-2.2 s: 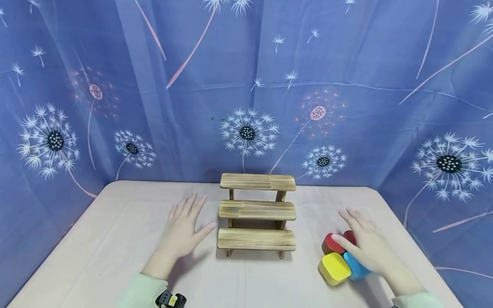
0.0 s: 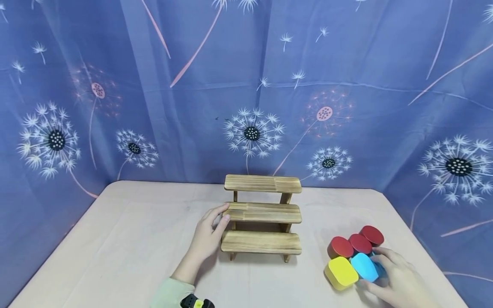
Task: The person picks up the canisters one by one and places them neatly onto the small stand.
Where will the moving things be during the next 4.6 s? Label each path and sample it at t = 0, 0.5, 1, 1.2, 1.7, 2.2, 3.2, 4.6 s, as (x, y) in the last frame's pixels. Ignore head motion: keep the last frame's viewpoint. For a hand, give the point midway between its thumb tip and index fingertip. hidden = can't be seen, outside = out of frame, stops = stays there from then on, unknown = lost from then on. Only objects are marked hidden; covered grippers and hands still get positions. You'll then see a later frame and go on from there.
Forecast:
blue square canister: (364, 269) (368, 268) (373, 263) (373, 262) (370, 257) (369, 249) (361, 225) (324, 203)
right hand: (366, 273) (370, 269) (377, 265) (377, 264) (373, 258) (373, 247) (368, 223) (331, 200)

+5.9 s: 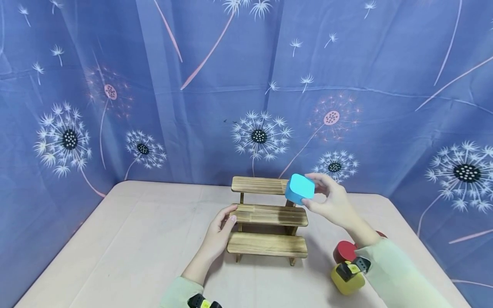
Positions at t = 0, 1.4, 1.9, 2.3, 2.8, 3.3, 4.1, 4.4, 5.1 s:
blue square canister: (300, 189) (271, 180) (262, 179) (254, 178) (247, 177) stops
right hand: (307, 187) (278, 177) (268, 175) (260, 174) (253, 173) (252, 174) (259, 176) (265, 179) (283, 188)

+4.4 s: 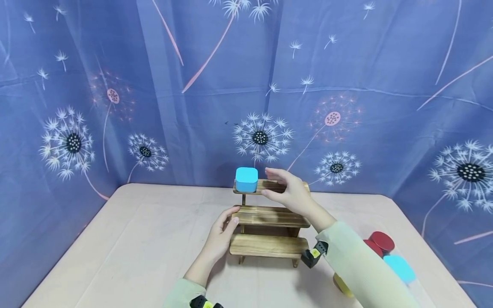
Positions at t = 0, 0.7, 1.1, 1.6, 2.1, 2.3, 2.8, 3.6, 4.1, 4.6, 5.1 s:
right hand: (266, 180) (285, 189) (296, 195) (310, 206) (320, 217) (324, 221) (341, 231) (353, 242) (352, 248) stops

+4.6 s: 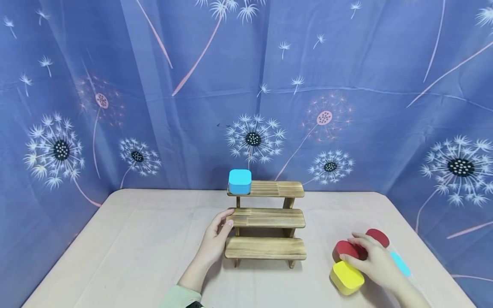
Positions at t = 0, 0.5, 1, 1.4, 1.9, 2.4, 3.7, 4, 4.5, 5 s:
red round canister: (345, 252) (345, 252) (345, 252) (345, 250) (347, 245) (350, 242) (339, 231) (334, 226) (324, 217) (313, 208)
right hand: (347, 249) (347, 250) (346, 250) (347, 247) (348, 242) (352, 238) (343, 226) (337, 222) (328, 213) (317, 204)

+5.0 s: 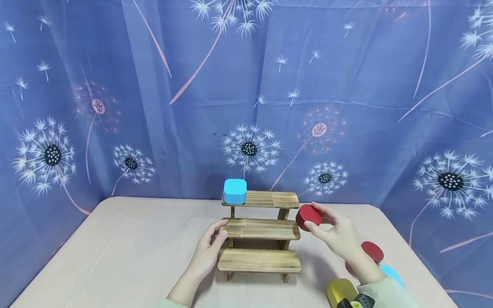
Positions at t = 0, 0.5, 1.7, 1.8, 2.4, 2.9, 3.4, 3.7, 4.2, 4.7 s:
red round canister: (309, 217) (301, 208) (270, 192) (269, 193) (265, 192) stops
right hand: (313, 214) (305, 205) (271, 188) (270, 188) (267, 186) (266, 187) (272, 191) (277, 195) (289, 201) (299, 211)

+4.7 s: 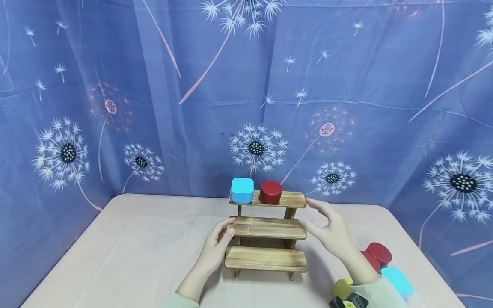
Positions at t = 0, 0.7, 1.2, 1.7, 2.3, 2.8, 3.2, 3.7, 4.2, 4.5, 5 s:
right hand: (306, 210) (319, 225) (329, 234) (341, 241) (356, 247) (365, 249) (370, 251) (370, 257) (369, 260) stops

